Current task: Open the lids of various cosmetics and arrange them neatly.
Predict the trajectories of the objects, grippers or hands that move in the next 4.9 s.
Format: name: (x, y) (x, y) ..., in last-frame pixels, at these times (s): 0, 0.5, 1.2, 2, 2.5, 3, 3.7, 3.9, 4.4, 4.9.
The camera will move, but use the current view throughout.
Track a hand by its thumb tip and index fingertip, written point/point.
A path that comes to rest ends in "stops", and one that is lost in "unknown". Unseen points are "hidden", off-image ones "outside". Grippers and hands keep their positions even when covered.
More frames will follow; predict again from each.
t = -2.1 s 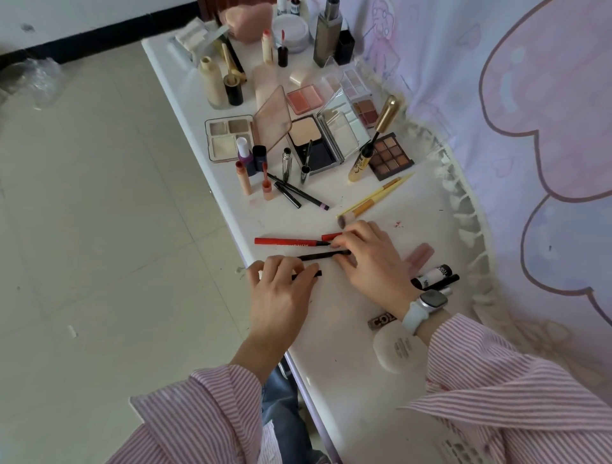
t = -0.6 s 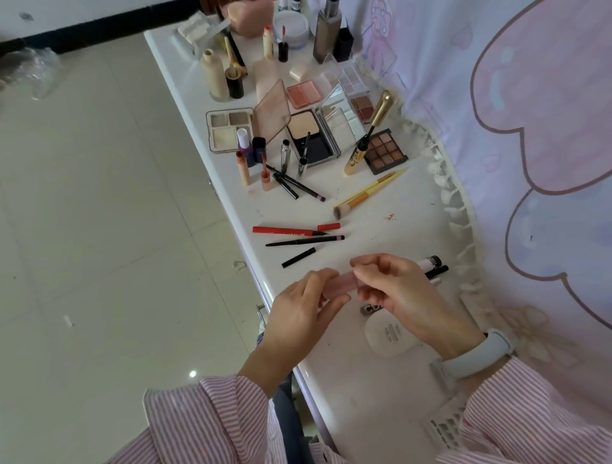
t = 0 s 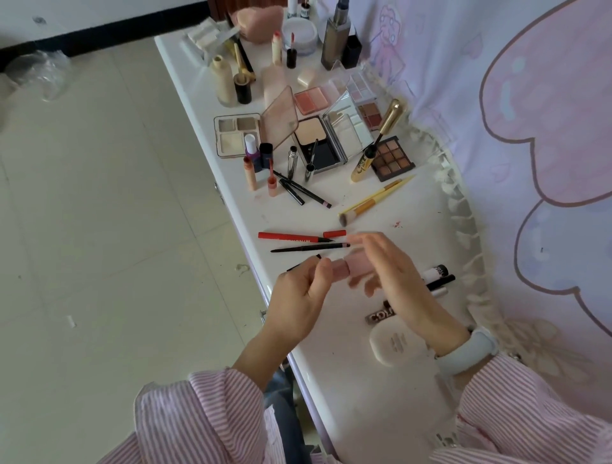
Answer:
pink lip gloss bottle: (337, 271) (332, 274) (330, 275) (342, 274) (352, 233) (387, 213) (392, 212) stops
pink lip gloss applicator cap: (359, 262) (354, 268) (355, 268) (374, 262) (417, 224) (414, 205) (408, 204) stops
white lip tint bottle: (427, 276) (427, 276) (427, 276) (427, 276) (427, 276) (427, 276) (427, 276) (427, 276) (412, 283) (404, 279)
black and white lip tint applicator cap: (440, 272) (440, 272) (440, 272) (440, 272) (440, 272) (440, 272) hidden hidden hidden (407, 257)
left hand: (333, 251)/(342, 283) (332, 267)/(325, 287) (330, 266)/(324, 283) (338, 269)/(344, 280) (356, 233)/(358, 237) (390, 210)/(378, 204) (385, 238)/(371, 214) (375, 271)/(368, 252) (357, 293)/(360, 280) (369, 288)/(360, 268)
right hand: (359, 231)/(337, 241) (350, 251)/(341, 262) (349, 260)/(336, 262) (371, 263)/(365, 257) (413, 222)/(405, 219) (408, 198)/(413, 194) (420, 235)/(423, 217) (413, 278)/(404, 255) (404, 274)/(392, 263) (395, 262)/(402, 253)

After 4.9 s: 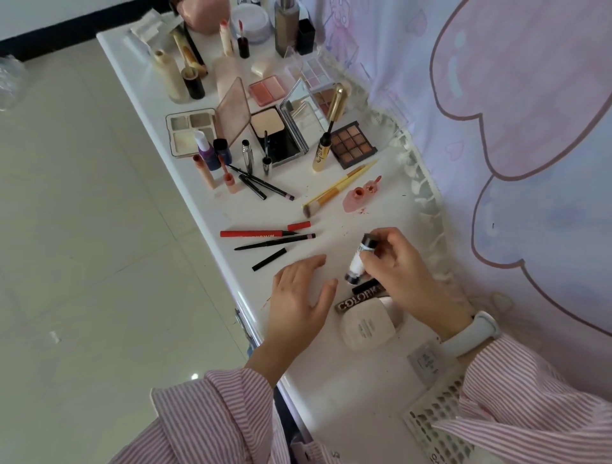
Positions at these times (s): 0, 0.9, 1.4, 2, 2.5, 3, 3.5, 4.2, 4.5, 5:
white lip tint bottle: (357, 267) (317, 267) (317, 267) (345, 237) (360, 217) stops
black and white lip tint applicator cap: (368, 243) (339, 263) (345, 259) (398, 224) (379, 211) stops
black eyeliner pencil: (372, 284) (372, 284) (372, 284) (372, 284) (372, 284) (372, 284) (391, 272) (336, 312) (312, 347) (284, 342)
short black eyeliner cap: (360, 290) (360, 290) (360, 290) (360, 290) (360, 290) (360, 290) (360, 284) (322, 294) (311, 318) (263, 322)
left hand: (333, 277)/(325, 258) (323, 264)/(312, 265) (323, 263)/(313, 265) (350, 240)/(342, 234) (365, 219)/(356, 215) (361, 224)/(351, 217) (346, 282)/(345, 271) (319, 297)/(319, 296) (311, 320)/(303, 324) (296, 330)/(272, 307)
right hand: (357, 250)/(362, 240) (333, 249)/(324, 246) (331, 253)/(328, 256) (394, 223)/(387, 217) (372, 214)/(379, 207) (375, 216)/(383, 201) (395, 266)/(387, 253) (347, 290)/(340, 292) (324, 314)/(322, 313) (316, 308)/(302, 301)

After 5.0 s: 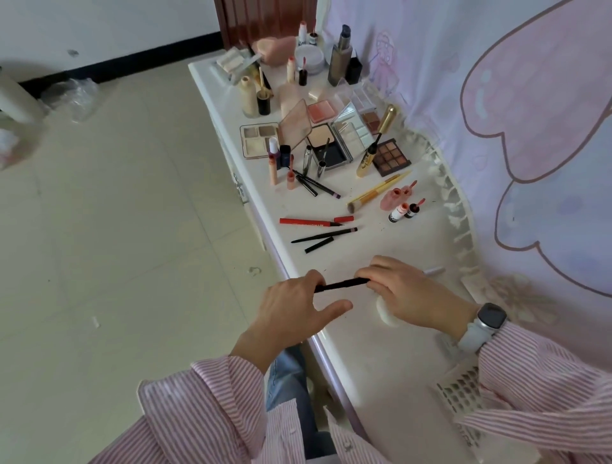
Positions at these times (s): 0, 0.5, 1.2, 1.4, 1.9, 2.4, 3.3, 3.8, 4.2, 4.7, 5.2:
black eyeliner pencil: (352, 282) (400, 234) (388, 222) stops
short black eyeliner cap: (317, 289) (349, 260) (380, 227) (383, 233) (378, 238) stops
brown lettered mascara tube: (400, 276) (400, 276) (400, 276) (400, 276) (400, 276) (400, 276) (378, 271) (357, 266) (341, 267) (338, 272) (291, 246)
silver mascara cap with pink wand: (434, 272) hidden hidden hidden hidden hidden (405, 269) (384, 264) (373, 263) (373, 272) (418, 240)
left hand: (347, 293)/(323, 279) (343, 258)/(347, 253) (377, 227)/(369, 215) (379, 239)/(379, 224) (369, 258)/(374, 245) (354, 290)/(360, 280) (386, 270)/(377, 272) (361, 261)/(360, 263) (343, 261)/(342, 267) (338, 267)/(335, 275) (291, 248)/(299, 246)
right hand: (362, 280)/(349, 276) (411, 244)/(408, 238) (400, 239)/(395, 230) (401, 240)/(393, 229) (421, 252)/(408, 246) (420, 267)/(415, 262) (411, 240)/(395, 248) (383, 247)/(373, 255) (362, 266)/(356, 241) (364, 261)/(364, 266) (411, 238)/(407, 239)

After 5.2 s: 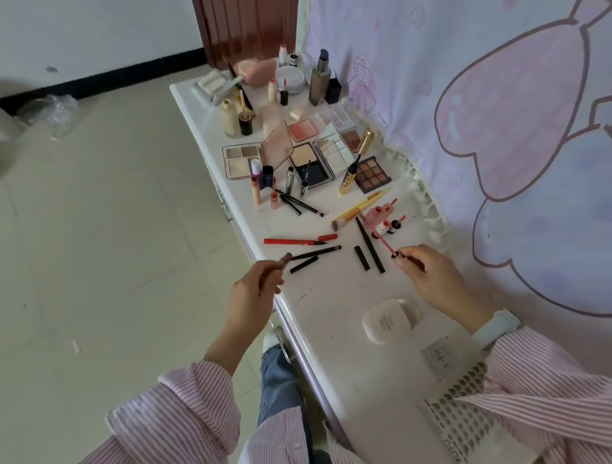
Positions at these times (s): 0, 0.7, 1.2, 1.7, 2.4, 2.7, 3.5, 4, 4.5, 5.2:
brown lettered mascara tube: (275, 268) (329, 252) (348, 247) (348, 250) (358, 275) (358, 278) (365, 275) (340, 258) (347, 250) (352, 248)
silver mascara cap with pink wand: (400, 257) (364, 253) (363, 251) (363, 249) (365, 250) (371, 250) (396, 248) (378, 247) (367, 251) (363, 249)
left hand: (275, 270)/(283, 267) (340, 252)/(338, 241) (352, 247)/(349, 238) (347, 252)/(347, 243) (350, 264)/(354, 253) (344, 269)/(357, 258) (348, 273)/(358, 261) (346, 260)/(337, 251) (348, 251)/(341, 247) (349, 252)/(349, 242)
right hand: (393, 256)/(389, 257) (361, 255)/(363, 247) (361, 253)/(361, 244) (361, 253)/(364, 246) (362, 255)/(365, 248) (366, 256)/(368, 252) (386, 253)/(386, 247) (370, 253)/(370, 248) (361, 255)/(361, 244) (360, 252)/(364, 249)

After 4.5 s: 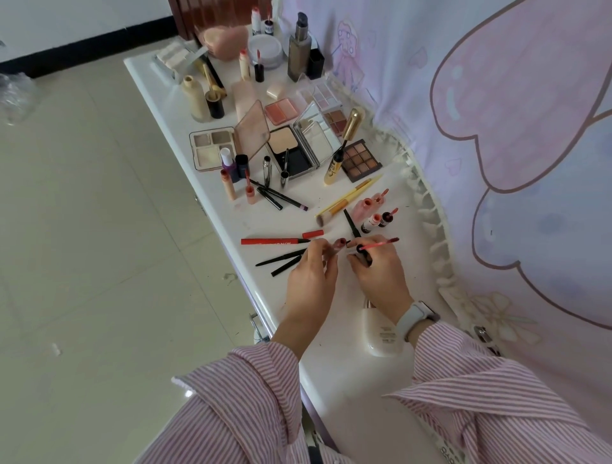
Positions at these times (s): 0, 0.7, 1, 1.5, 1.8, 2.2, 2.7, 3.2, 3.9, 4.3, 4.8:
silver mascara cap with pink wand: (357, 249) (352, 247) (351, 247) (351, 246) (351, 246) (353, 243) (339, 237) (337, 239) (338, 242) stops
rose gold bottle cap: (369, 303) (369, 303) (369, 303) (369, 303) (369, 303) (369, 303) (369, 303) (369, 303) (369, 303) (369, 303) (384, 333)
left hand: (335, 251)/(328, 246) (337, 251)/(336, 239) (337, 252)/(335, 239) (335, 254)/(333, 237) (334, 253)/(331, 236) (330, 256)/(329, 242) (320, 268)/(313, 235) (310, 271)/(308, 246) (309, 275)/(310, 247) (325, 308)/(328, 284) (323, 332)/(324, 308)
right hand: (350, 253)/(350, 240) (349, 249)/(353, 244) (349, 250)/(353, 243) (349, 251)/(354, 245) (348, 251)/(352, 244) (348, 245)/(353, 242) (347, 240)/(352, 235) (345, 240)/(351, 238) (348, 248)/(354, 234) (360, 315)/(379, 287) (370, 323)/(374, 290)

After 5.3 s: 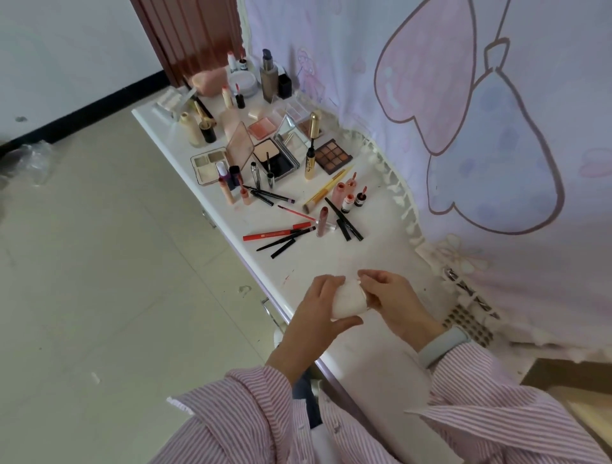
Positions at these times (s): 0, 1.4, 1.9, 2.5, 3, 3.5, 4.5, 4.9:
white rounded bottle: (348, 298) (299, 275) (295, 249) stops
rose gold bottle cap: (368, 290) (362, 267) (326, 254) stops
small clear square case: hidden hidden hidden (419, 305) (411, 303) (333, 310) (306, 314) (311, 314)
left hand: (364, 319)/(346, 273) (310, 273)/(303, 264) (305, 255)/(290, 244) (304, 269)/(271, 241) (331, 334)/(324, 298) (318, 295)/(329, 304) (298, 302)/(307, 294) (301, 297)/(319, 299)
right hand: (360, 277)/(354, 274) (349, 277)/(349, 260) (330, 252)/(334, 241) (346, 260)/(345, 249) (404, 328)/(396, 306) (330, 312)/(333, 283) (327, 326)/(315, 301) (322, 315)/(324, 310)

